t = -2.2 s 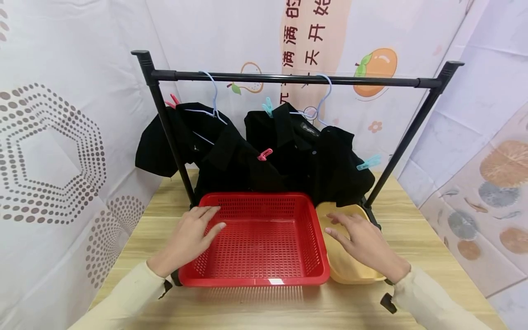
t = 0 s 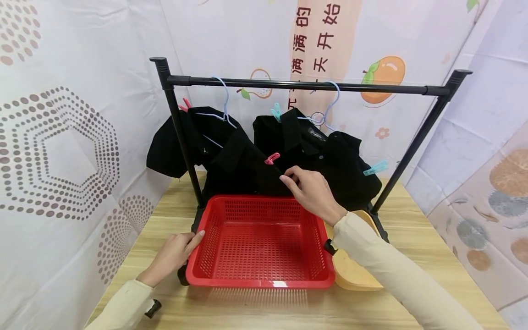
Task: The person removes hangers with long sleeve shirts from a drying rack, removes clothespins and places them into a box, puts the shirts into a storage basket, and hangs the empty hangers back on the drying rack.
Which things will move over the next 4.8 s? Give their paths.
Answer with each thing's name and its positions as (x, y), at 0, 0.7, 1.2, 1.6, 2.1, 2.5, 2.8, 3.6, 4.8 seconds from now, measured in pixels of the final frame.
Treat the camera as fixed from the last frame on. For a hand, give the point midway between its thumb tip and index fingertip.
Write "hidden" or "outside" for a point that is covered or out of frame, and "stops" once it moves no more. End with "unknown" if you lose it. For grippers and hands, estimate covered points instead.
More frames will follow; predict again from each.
black collared shirt: (219, 155) (219, 155) (219, 154) (223, 151) (252, 150) (271, 161) (276, 169) (279, 167) (257, 200)
light blue wire hanger: (224, 119) (224, 119) (223, 119) (227, 113) (260, 98) (287, 105) (293, 113) (302, 102) (285, 153)
pink clothespin: (272, 159) (272, 159) (273, 156) (281, 148) (320, 139) (350, 144) (357, 149) (372, 144) (351, 188)
pink clothespin: (185, 105) (185, 105) (184, 107) (185, 107) (207, 92) (222, 101) (228, 111) (226, 100) (209, 155)
right hand: (282, 179) (277, 181) (277, 174) (286, 166) (320, 151) (351, 157) (359, 162) (372, 161) (353, 207)

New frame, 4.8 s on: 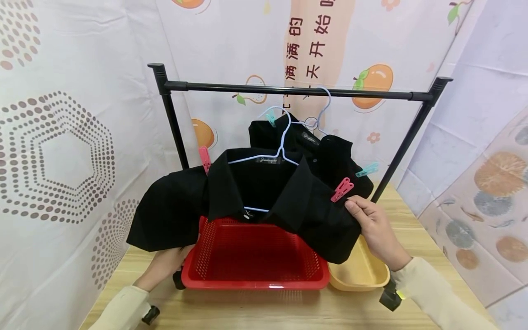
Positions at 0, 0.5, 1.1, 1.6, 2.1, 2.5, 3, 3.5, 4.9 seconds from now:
black collared shirt: (252, 202) (247, 219) (248, 231) (250, 233) (250, 235) stops
light blue wire hanger: (279, 156) (271, 180) (263, 201) (260, 207) (257, 212) (254, 215) (253, 216) (252, 217) (250, 220)
pink clothespin: (342, 190) (332, 207) (322, 222) (318, 228) (316, 231) (314, 234) stops
pink clothespin: (205, 159) (205, 184) (202, 207) (200, 215) (198, 224) (195, 226) (195, 230) stops
right hand: (345, 208) (336, 225) (328, 241) (324, 247) (322, 249) (316, 246) (316, 245) (313, 239) (318, 236)

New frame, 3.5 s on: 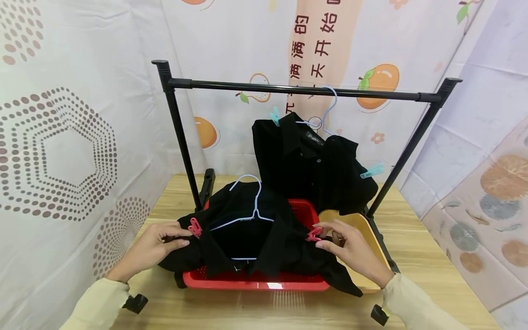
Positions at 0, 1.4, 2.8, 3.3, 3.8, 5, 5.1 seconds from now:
pink clothespin: (314, 235) (316, 236) (322, 228) (328, 223) (335, 222) (352, 227) (353, 227)
right hand: (316, 240) (321, 237) (328, 228) (333, 222) (341, 220) (352, 230) (353, 230)

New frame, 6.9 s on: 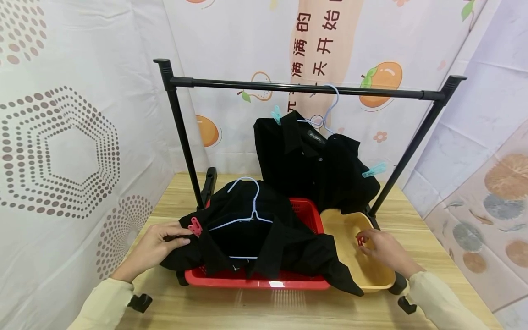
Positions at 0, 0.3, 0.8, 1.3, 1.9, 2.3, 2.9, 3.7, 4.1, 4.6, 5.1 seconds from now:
pink clothespin: (361, 241) (360, 243) (356, 253) stops
right hand: (359, 246) (356, 249) (355, 247) (351, 240) (342, 234) (335, 238) (330, 244) (310, 233) (288, 230) (263, 225) (237, 224)

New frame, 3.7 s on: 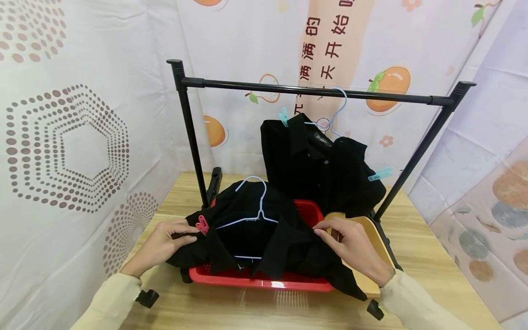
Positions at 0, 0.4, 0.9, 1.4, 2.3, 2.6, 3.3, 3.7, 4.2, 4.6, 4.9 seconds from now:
black collared shirt: (258, 237) (258, 237) (257, 237) (254, 239) (252, 243) (252, 245) (250, 248) (248, 250) stops
light blue wire hanger: (260, 217) (261, 217) (261, 217) (257, 217) (262, 204) (263, 208) (263, 216) stops
right hand: (315, 235) (293, 231) (268, 225) (243, 223) (209, 214) (198, 218) (191, 227) (194, 232) stops

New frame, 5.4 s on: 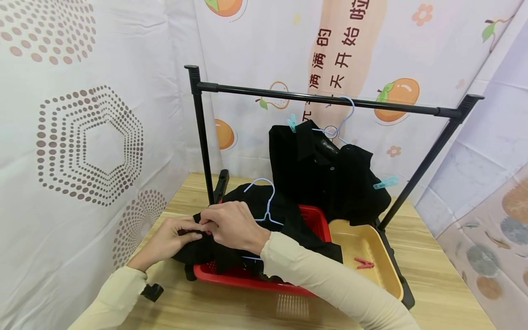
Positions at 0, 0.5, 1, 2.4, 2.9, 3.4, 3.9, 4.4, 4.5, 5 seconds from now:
black collared shirt: (251, 254) (251, 253) (252, 253) (257, 245) (258, 244) stops
pink clothespin: (207, 227) (206, 222) (210, 223) (240, 229) (253, 229) (268, 230) (280, 230) (294, 233) (297, 234) (309, 236)
right hand: (201, 226) (197, 226) (202, 228) (234, 230) (250, 230) (265, 230) (279, 231) (296, 233) (299, 233) (311, 237)

